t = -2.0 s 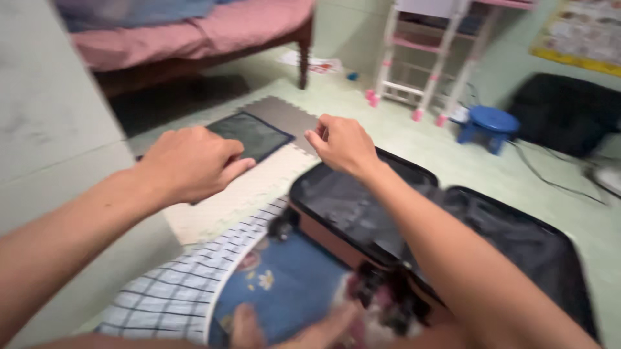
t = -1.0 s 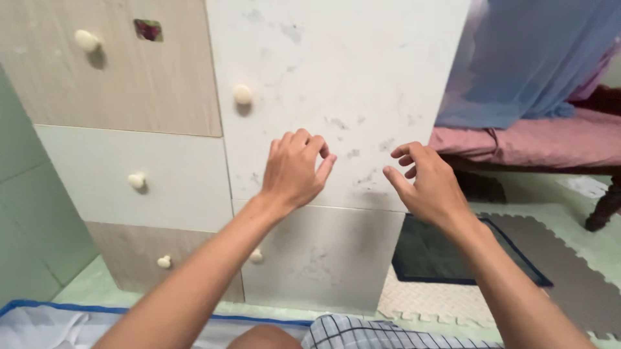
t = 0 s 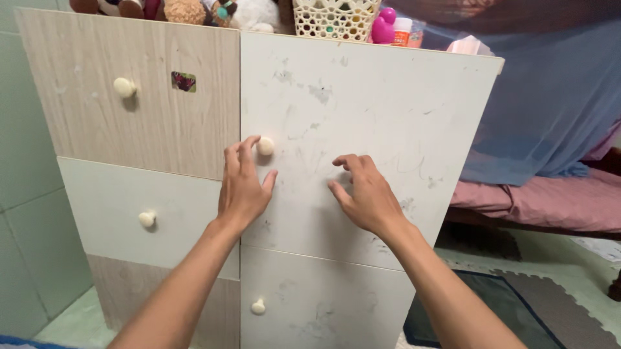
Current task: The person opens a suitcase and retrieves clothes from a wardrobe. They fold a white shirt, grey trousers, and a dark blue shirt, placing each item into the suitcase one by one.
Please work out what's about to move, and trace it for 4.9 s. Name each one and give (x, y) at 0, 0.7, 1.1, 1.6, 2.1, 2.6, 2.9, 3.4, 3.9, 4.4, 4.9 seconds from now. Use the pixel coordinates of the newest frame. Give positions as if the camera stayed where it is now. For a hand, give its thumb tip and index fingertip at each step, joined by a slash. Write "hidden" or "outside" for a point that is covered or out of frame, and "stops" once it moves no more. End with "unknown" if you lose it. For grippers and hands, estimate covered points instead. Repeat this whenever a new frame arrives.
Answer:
white wardrobe door with cartoon sticker: (354, 157) (354, 157) (350, 171) (362, 189) (526, 220) (611, 255) (564, 225) stops
light grey-white shirt: hidden hidden hidden (307, 125) (307, 125) (307, 125) (307, 125) (307, 125) (307, 125) (295, 113) (311, 116)
left hand: (273, 173)/(254, 138) (264, 162)/(264, 144) (245, 165)/(237, 140) (272, 230)/(261, 202) (412, 325)/(417, 274) (278, 189)/(280, 182) (267, 179)/(268, 173) (266, 154)/(269, 140) (271, 137)/(271, 125) (273, 125)/(270, 114) (264, 91)/(268, 98)
right hand: (333, 184)/(338, 164) (270, 164)/(278, 148) (264, 165)/(275, 164) (292, 210)/(300, 217) (531, 276)/(501, 262) (620, 324)/(616, 324) (580, 265)/(597, 263) (323, 146)/(328, 133) (322, 129)/(327, 117) (289, 104)/(299, 103) (330, 81)/(315, 87)

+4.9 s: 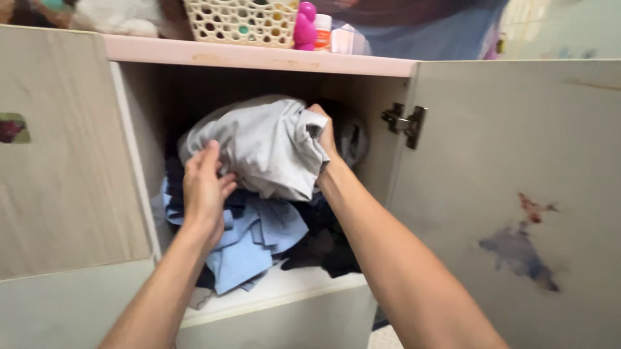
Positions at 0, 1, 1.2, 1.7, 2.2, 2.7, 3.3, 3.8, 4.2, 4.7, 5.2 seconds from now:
light grey-white shirt: (262, 147) (281, 265) (276, 261) (290, 264) (341, 279) outside hidden outside hidden outside outside
left hand: (213, 140)/(213, 144) (284, 205)/(273, 189) (279, 213)/(272, 195) (312, 239)/(289, 202) (355, 250)/(322, 219) outside unknown
right hand: (301, 110)/(281, 119) (313, 200)/(301, 188) (318, 196)/(308, 179) (326, 189)/(322, 171) (379, 191)/(365, 177) outside unknown

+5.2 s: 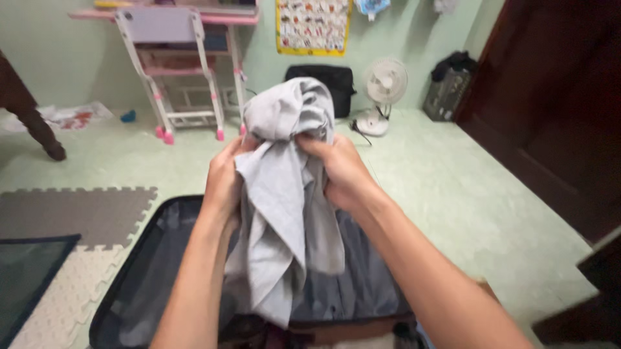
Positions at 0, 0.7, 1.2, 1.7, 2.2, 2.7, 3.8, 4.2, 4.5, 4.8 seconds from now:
light grey-white shirt: (285, 194) (288, 197) (290, 200) (317, 218) (308, 218) (307, 222) (301, 230) (306, 222) (298, 223) (291, 226)
left hand: (249, 143)/(264, 138) (258, 165)/(261, 163) (277, 203)/(267, 170) (295, 207)/(266, 171) (277, 194)/(267, 183) (244, 153)/(277, 149) (275, 190)/(279, 185) (272, 194)/(281, 188) (257, 184)/(268, 180) (245, 175)/(259, 181)
right hand: (299, 141)/(290, 135) (302, 155)/(295, 151) (314, 166)/(304, 159) (307, 164)/(310, 166) (366, 183)/(358, 176) (393, 145)/(386, 153) (374, 174)/(340, 178) (351, 173)/(338, 175) (347, 165)/(332, 170) (335, 164)/(323, 167)

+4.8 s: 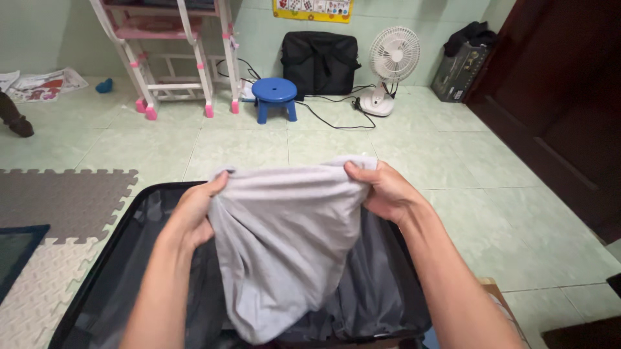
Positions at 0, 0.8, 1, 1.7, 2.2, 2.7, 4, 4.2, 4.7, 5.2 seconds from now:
light grey-white shirt: (286, 238) (303, 220) (304, 223) (312, 223) (311, 220) (313, 220) (307, 217) (305, 221) (301, 216) (306, 234)
left hand: (227, 172)/(245, 177) (237, 170)/(252, 176) (243, 170)/(253, 176) (250, 171)/(258, 177) (247, 171)/(254, 178) (255, 188)/(255, 184) (238, 197)/(238, 183) (225, 185)/(226, 195) (234, 191)/(223, 158) (244, 225)/(224, 204)
right hand: (343, 162)/(327, 163) (368, 155)/(353, 159) (371, 155)/(357, 157) (390, 151)/(375, 152) (387, 154)/(371, 155) (374, 183)/(363, 165) (393, 170)/(388, 151) (395, 169)/(385, 157) (409, 159)/(403, 149) (378, 201)/(369, 201)

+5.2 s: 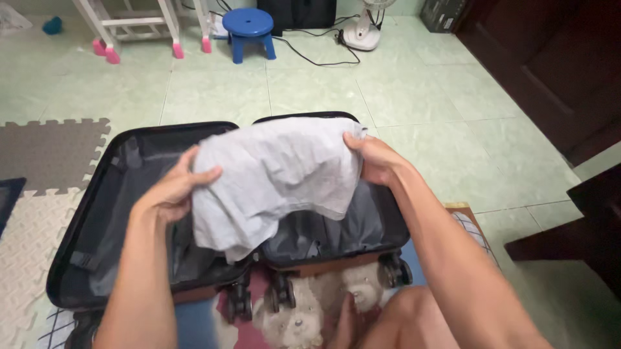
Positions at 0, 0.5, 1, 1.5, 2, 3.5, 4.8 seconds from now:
light grey-white shirt: (277, 174) (272, 181) (265, 183) (272, 190) (284, 158) (287, 181) (287, 180)
left hand: (213, 169)/(191, 151) (224, 186)/(212, 147) (215, 182)/(205, 166) (205, 178)/(201, 174) (257, 147)/(240, 146) (271, 176)/(259, 159) (273, 176)/(271, 165)
right hand: (345, 137)/(337, 139) (334, 160)/(329, 133) (343, 162)/(342, 150) (351, 159)/(351, 156) (317, 137)/(304, 138) (308, 153)/(297, 155) (301, 167)/(302, 154)

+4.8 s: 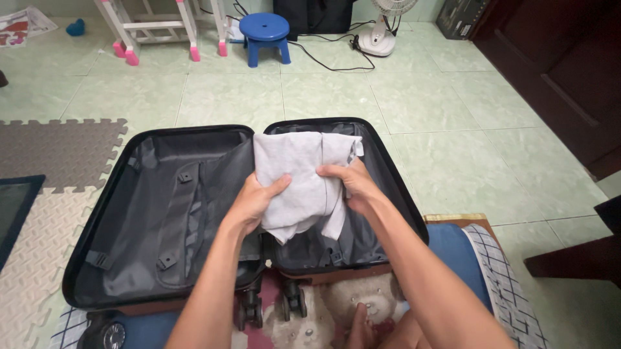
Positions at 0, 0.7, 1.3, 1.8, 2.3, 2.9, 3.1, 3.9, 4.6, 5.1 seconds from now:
light grey-white shirt: (304, 181) (296, 182) (310, 202) (310, 203) (312, 225) (311, 225) (312, 229) stops
left hand: (291, 177)/(288, 166) (278, 169)/(275, 157) (283, 198)/(288, 179) (289, 206)/(286, 187) (292, 231)/(292, 225) (292, 240)/(305, 210) (296, 239)/(306, 210) (308, 240)/(309, 209) (308, 241)/(307, 204) (308, 230)/(308, 203)
right hand: (319, 170)/(320, 155) (316, 164)/(315, 152) (320, 185)/(320, 180) (326, 192)/(330, 181) (319, 222)/(324, 210) (322, 231)/(312, 202) (319, 214)/(317, 207) (315, 211)/(321, 198) (315, 211)/(322, 201) (316, 205)/(324, 192)

